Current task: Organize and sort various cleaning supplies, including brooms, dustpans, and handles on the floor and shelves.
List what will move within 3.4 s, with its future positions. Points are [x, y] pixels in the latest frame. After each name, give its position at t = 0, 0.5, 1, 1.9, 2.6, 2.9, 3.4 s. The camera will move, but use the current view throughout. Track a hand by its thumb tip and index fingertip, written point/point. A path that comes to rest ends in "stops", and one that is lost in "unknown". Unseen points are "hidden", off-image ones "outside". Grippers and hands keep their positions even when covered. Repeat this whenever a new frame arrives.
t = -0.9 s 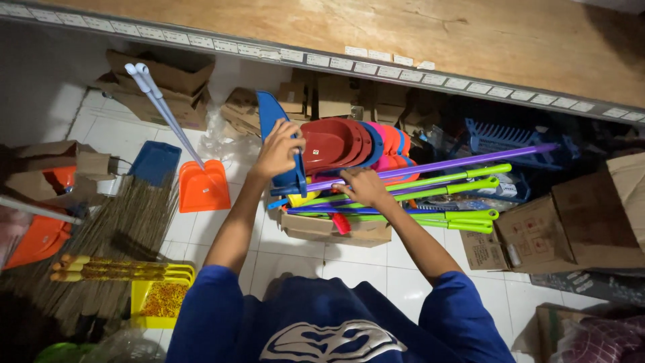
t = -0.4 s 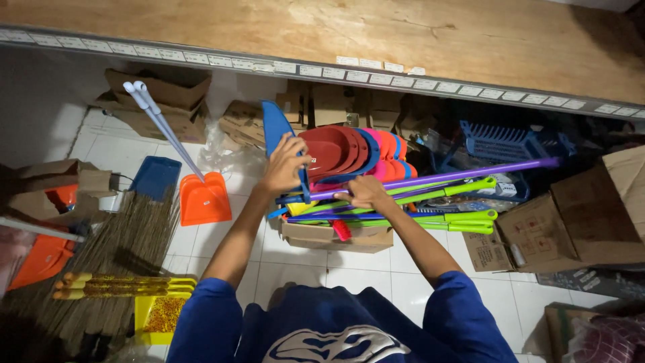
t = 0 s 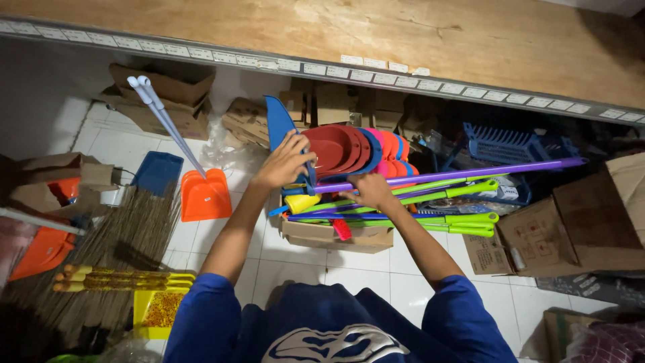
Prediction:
blue dustpan: [285, 143] [282, 153] [280, 147] [273, 150] [270, 150] [274, 151] [265, 160]
long purple handle: [446, 174] [444, 179] [443, 171] [450, 170] [432, 184] [439, 187] [448, 141]
left hand: [304, 168]/[314, 158] [308, 191]/[312, 170] [304, 180]/[312, 162] [300, 186]/[297, 170] [294, 186]/[297, 172] [297, 189]/[302, 175] [292, 186]/[288, 175]
right hand: [340, 195]/[352, 184] [341, 204]/[364, 199] [339, 196]/[351, 183] [334, 196]/[352, 187] [330, 203]/[344, 190] [332, 203]/[351, 200] [347, 185]/[359, 170]

